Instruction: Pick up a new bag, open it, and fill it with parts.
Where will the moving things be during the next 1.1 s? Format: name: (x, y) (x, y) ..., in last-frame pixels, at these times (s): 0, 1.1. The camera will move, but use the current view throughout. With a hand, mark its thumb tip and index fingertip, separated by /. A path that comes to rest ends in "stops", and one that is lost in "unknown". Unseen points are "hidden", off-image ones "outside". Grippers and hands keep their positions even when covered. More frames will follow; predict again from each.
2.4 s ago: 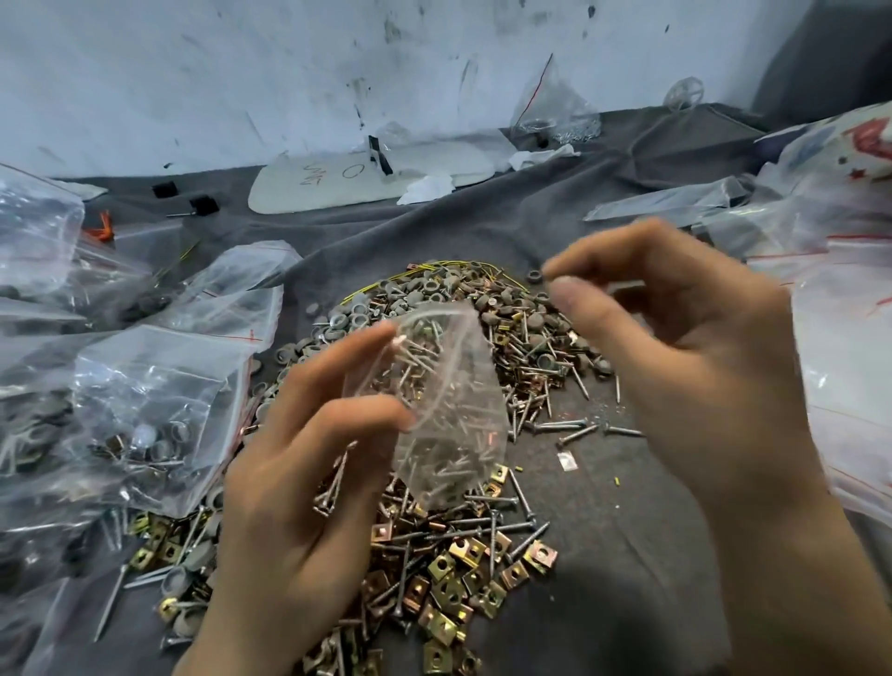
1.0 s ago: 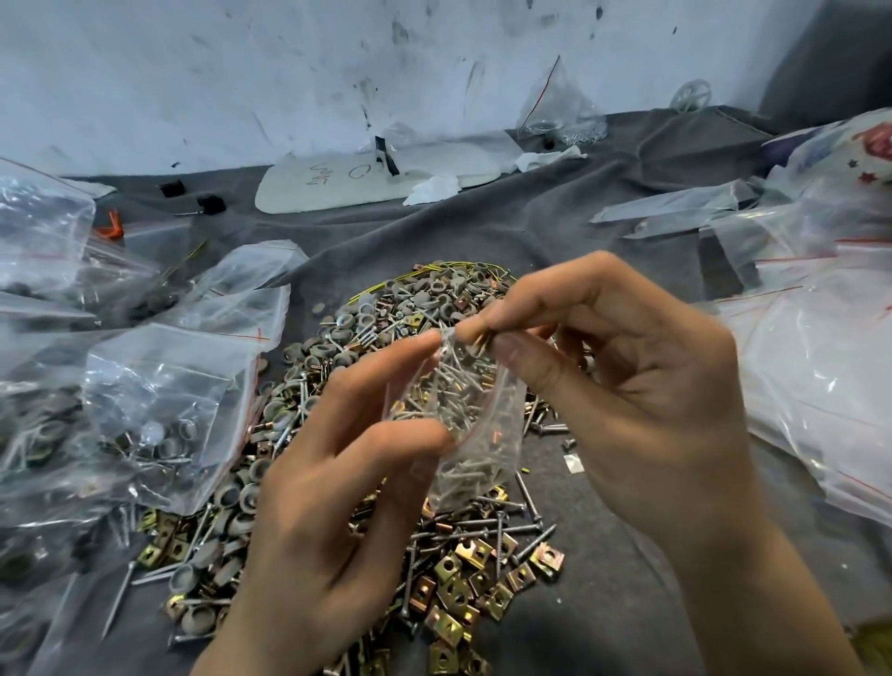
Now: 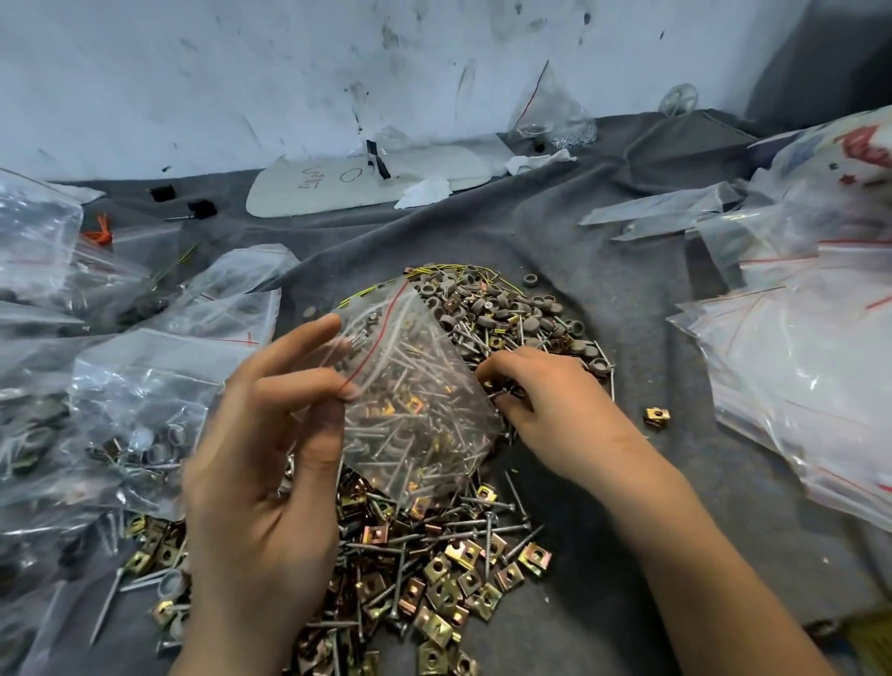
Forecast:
clear zip bag with red seal line: (411, 397) (383, 396)
left hand: (332, 390)/(358, 386) (295, 387)/(317, 374)
right hand: (496, 392)/(467, 373) (491, 367)/(482, 361)

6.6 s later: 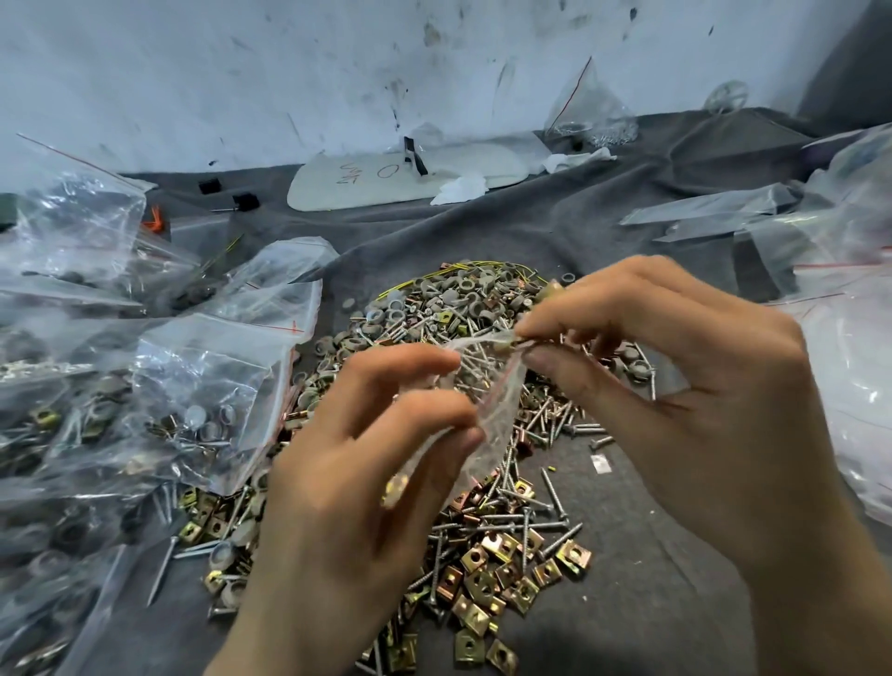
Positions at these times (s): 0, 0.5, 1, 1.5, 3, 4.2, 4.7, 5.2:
clear zip bag with red seal line: (474, 411) (489, 408) (456, 420) (381, 424) (352, 422) stops
right hand: (521, 333)/(513, 326) (530, 359)/(486, 342) (546, 316)/(501, 289) (570, 378)/(549, 368) (561, 286)/(566, 267) (522, 308)/(517, 305) (366, 322)/(344, 327) (491, 309)/(493, 301)

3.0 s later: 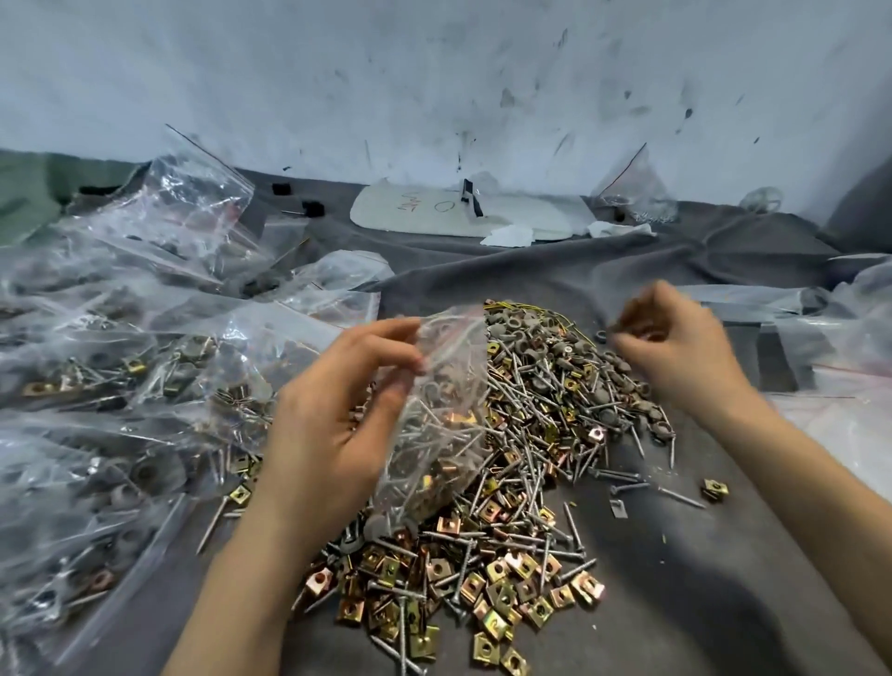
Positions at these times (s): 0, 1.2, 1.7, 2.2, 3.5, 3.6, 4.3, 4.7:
left hand: (426, 372)/(433, 376) (406, 365)/(428, 356) (417, 370)/(435, 361) (415, 371)/(434, 362) (412, 368)/(432, 361) (412, 368)/(432, 361) (416, 367)/(431, 361) (410, 363)/(426, 355)
right hand: (607, 340)/(615, 325) (563, 353)/(559, 349) (464, 338)/(445, 338) (536, 349)/(538, 342) (553, 380)/(543, 375) (542, 384)/(532, 365) (500, 292)/(508, 287) (516, 248)/(508, 247)

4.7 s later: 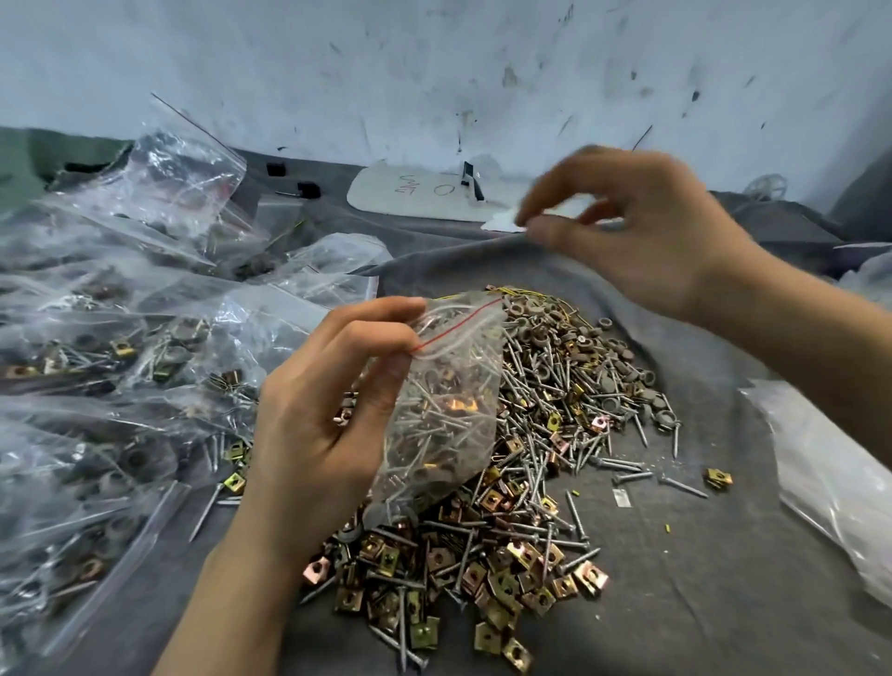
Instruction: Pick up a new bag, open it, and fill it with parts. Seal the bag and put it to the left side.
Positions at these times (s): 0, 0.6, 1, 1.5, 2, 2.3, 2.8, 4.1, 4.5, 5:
clear zip bag with red seal line: (439, 404) (443, 407) (453, 414) (436, 408) (447, 403) (438, 405) (430, 410) (449, 429) (444, 427) (440, 447)
left hand: (410, 347)/(428, 339) (419, 349)/(436, 343) (427, 357)/(450, 352) (407, 342)/(426, 336) (417, 348)/(438, 338) (408, 349)/(425, 335) (391, 341)/(358, 228) (428, 352)/(433, 368) (424, 355)/(427, 370) (447, 357)/(437, 372)
right hand: (523, 227)/(514, 226) (600, 382)/(608, 370) (460, 311)/(460, 300) (586, 357)/(579, 344) (471, 281)/(470, 256) (446, 331)/(453, 329) (496, 347)/(499, 335) (430, 379)/(442, 369) (454, 385)/(465, 386) (470, 385)/(475, 382)

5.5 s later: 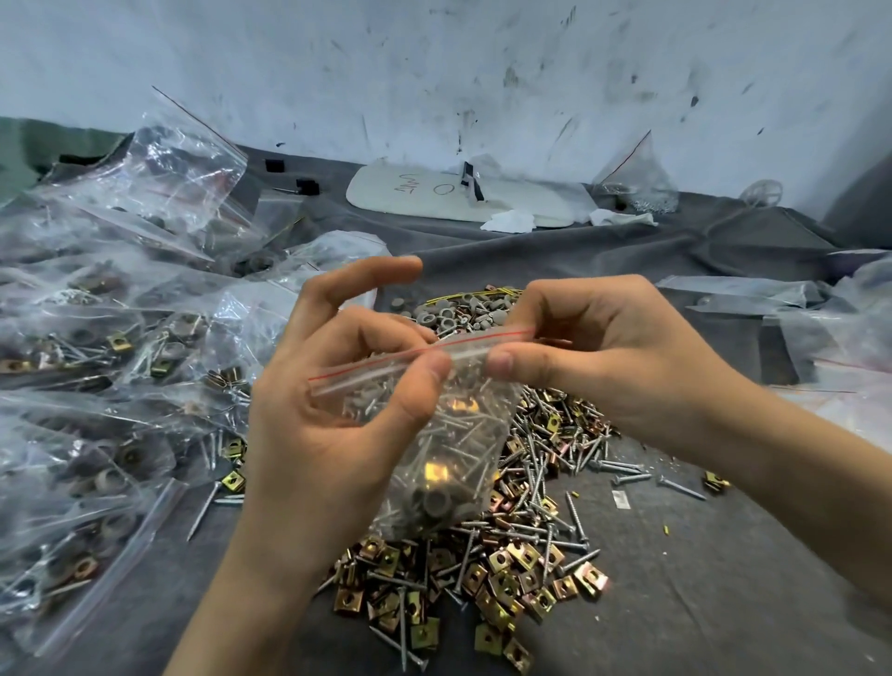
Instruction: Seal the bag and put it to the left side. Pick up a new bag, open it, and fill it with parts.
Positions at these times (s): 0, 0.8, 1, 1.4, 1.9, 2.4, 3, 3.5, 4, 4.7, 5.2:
clear zip bag with red seal line: (436, 439) (436, 439) (434, 430) (419, 402) (336, 275) stops
clear zip bag with red seal line: hidden hidden hidden hidden hidden hidden (819, 408) (634, 277) (527, 390) (546, 482) (539, 500)
left hand: (449, 355)/(438, 371) (465, 367)/(466, 362) (419, 353)/(468, 348) (339, 300)/(352, 223) (392, 328)/(297, 238) (451, 345)/(417, 247) (434, 353)/(401, 255) (456, 362)/(416, 271) (531, 439)/(501, 303) (540, 417)/(555, 347) (521, 431)/(542, 404)
right hand: (484, 376)/(505, 377) (468, 345)/(458, 379) (492, 332)/(478, 365) (451, 421)/(440, 438) (401, 219)/(433, 152) (754, 419)/(762, 417) (816, 413)/(794, 368) (665, 284)/(669, 275) (549, 396)/(531, 381) (531, 426)/(515, 420) (512, 438)/(521, 428)

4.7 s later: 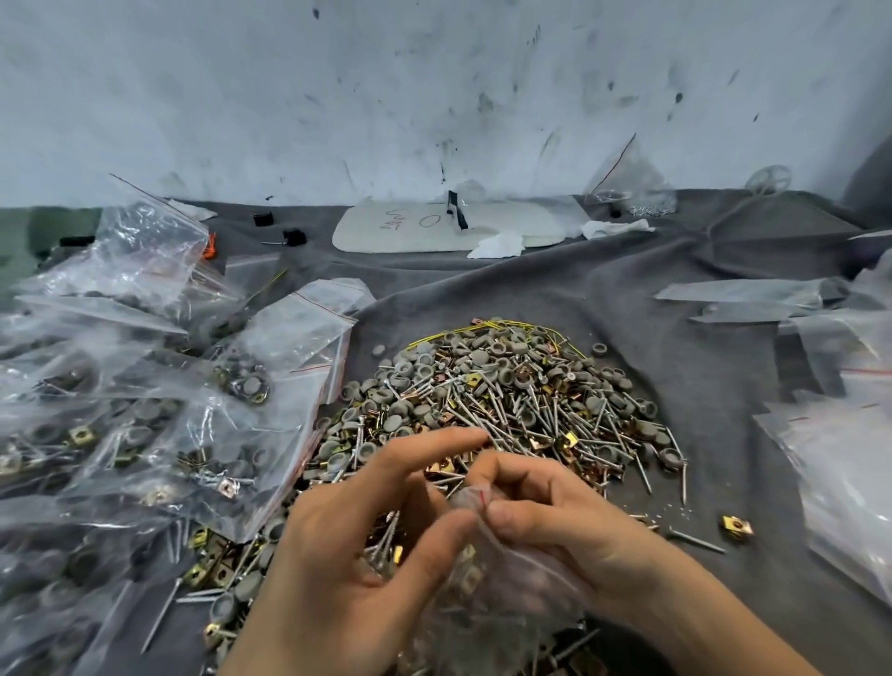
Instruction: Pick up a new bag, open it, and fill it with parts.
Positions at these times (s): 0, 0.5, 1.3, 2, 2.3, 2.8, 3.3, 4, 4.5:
clear zip bag with red seal line: (495, 592) (506, 596) (533, 607) (496, 596) (488, 590) (503, 597) (467, 546) (477, 550) (503, 590)
left hand: (479, 514)/(492, 427) (478, 514)/(505, 475) (479, 561)/(493, 560) (427, 511)/(397, 558) (462, 504)/(463, 458) (491, 522)/(480, 503) (425, 478)/(429, 479) (430, 491)/(448, 466) (472, 518)/(497, 509)
right hand: (481, 515)/(470, 502) (473, 520)/(486, 504) (480, 515)/(476, 495) (514, 455)/(470, 537) (488, 486)/(486, 505) (514, 503)/(486, 473) (507, 443)/(518, 438) (537, 405)/(534, 402) (521, 433)/(504, 431)

